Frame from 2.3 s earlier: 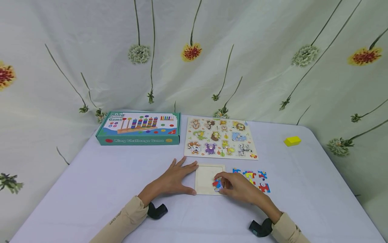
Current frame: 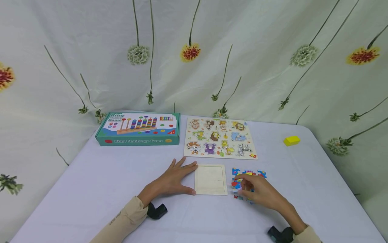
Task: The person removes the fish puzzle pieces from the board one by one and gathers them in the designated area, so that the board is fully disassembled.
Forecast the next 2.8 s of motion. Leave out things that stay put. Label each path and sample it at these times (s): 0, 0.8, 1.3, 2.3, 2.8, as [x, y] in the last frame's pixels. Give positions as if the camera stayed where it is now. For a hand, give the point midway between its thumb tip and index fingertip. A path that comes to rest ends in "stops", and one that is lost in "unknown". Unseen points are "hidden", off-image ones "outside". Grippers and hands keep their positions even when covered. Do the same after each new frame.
blue and red jigsaw piece: [237, 186] [253, 189] [263, 192] [269, 198] hidden
right hand: [228, 187] [244, 190] [254, 192] [259, 198] unknown

